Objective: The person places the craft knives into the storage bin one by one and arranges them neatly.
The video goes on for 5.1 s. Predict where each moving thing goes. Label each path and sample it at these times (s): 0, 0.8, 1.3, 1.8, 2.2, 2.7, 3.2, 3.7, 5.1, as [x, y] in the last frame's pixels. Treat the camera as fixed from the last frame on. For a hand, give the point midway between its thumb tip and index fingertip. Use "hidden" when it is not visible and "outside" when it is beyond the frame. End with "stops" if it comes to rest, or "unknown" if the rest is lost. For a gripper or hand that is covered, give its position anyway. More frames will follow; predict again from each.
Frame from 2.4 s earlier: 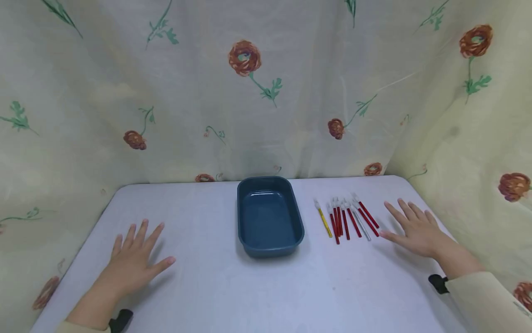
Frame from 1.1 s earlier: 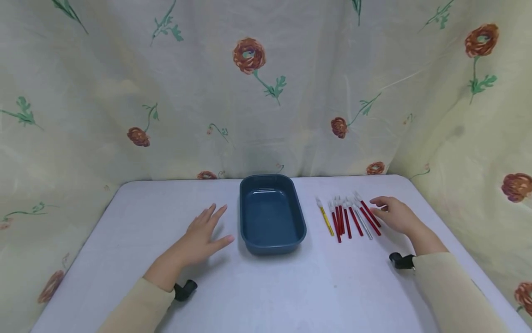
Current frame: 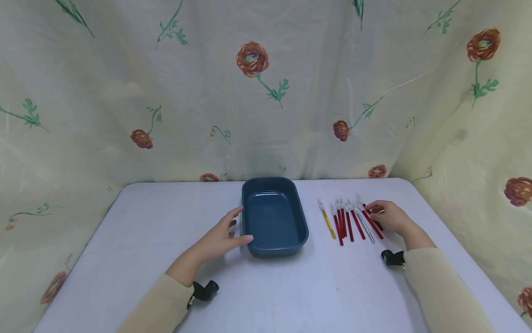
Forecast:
red craft knife: [369, 212] [371, 211] [373, 212] [374, 210] [368, 204] [347, 201] [326, 198] [307, 201] [264, 212]
right hand: [367, 209] [369, 212] [369, 211] [369, 206] [364, 201] [344, 198] [326, 196] [309, 198] [268, 209]

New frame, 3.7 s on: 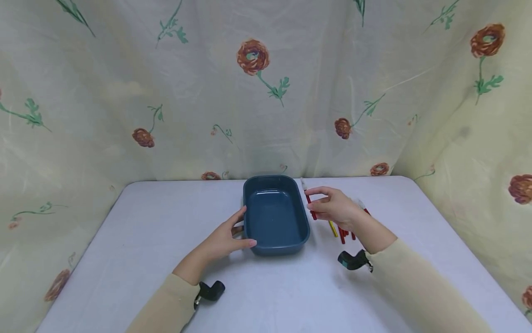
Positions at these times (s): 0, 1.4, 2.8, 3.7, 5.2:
red craft knife: [308, 200] [265, 210] [254, 215] [253, 219] [253, 219]
right hand: [310, 197] [269, 208] [260, 210] [263, 209] [294, 198]

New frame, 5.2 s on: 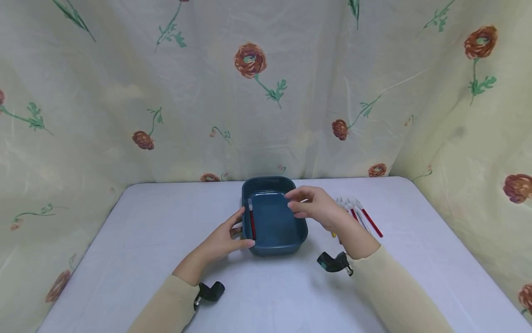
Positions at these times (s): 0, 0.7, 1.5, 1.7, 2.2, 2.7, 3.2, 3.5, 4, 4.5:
right hand: [292, 199] [320, 201] [352, 205] [358, 207] [369, 212] [371, 214] [369, 218] stops

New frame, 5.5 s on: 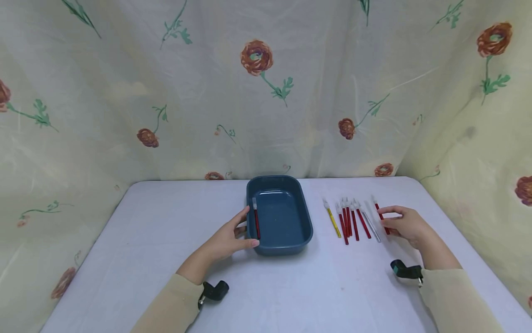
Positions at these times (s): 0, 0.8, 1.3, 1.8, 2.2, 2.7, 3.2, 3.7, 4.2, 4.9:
red craft knife: [381, 215] [367, 204] [344, 198] [323, 195] [305, 198] [287, 198] [275, 203] [268, 211] [265, 214] [262, 215]
right hand: [377, 215] [363, 203] [344, 199] [326, 196] [309, 197] [292, 199] [281, 203] [273, 209] [270, 212] [269, 213]

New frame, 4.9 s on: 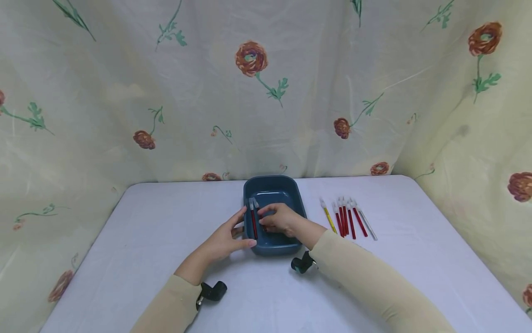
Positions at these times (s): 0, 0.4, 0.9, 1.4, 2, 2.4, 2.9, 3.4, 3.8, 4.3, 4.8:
right hand: [266, 213] [266, 213] [269, 209] [277, 205] [300, 198] [320, 199] [342, 203] [353, 207] [360, 211] [364, 217] [364, 219]

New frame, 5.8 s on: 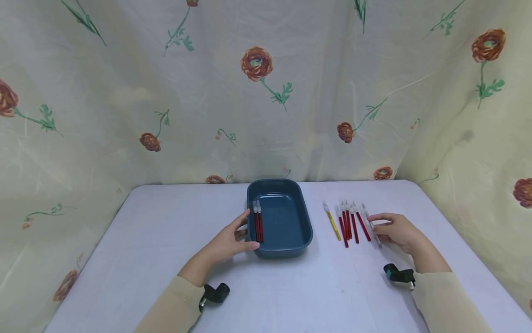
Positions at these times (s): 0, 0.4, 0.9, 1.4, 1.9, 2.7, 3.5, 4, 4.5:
silver craft knife: [371, 223] [366, 215] [352, 208] [327, 203] [299, 203] [273, 211] [266, 217] [263, 221] [263, 221]
right hand: [368, 222] [364, 214] [349, 206] [328, 202] [302, 203] [278, 209] [271, 215] [272, 215] [280, 207]

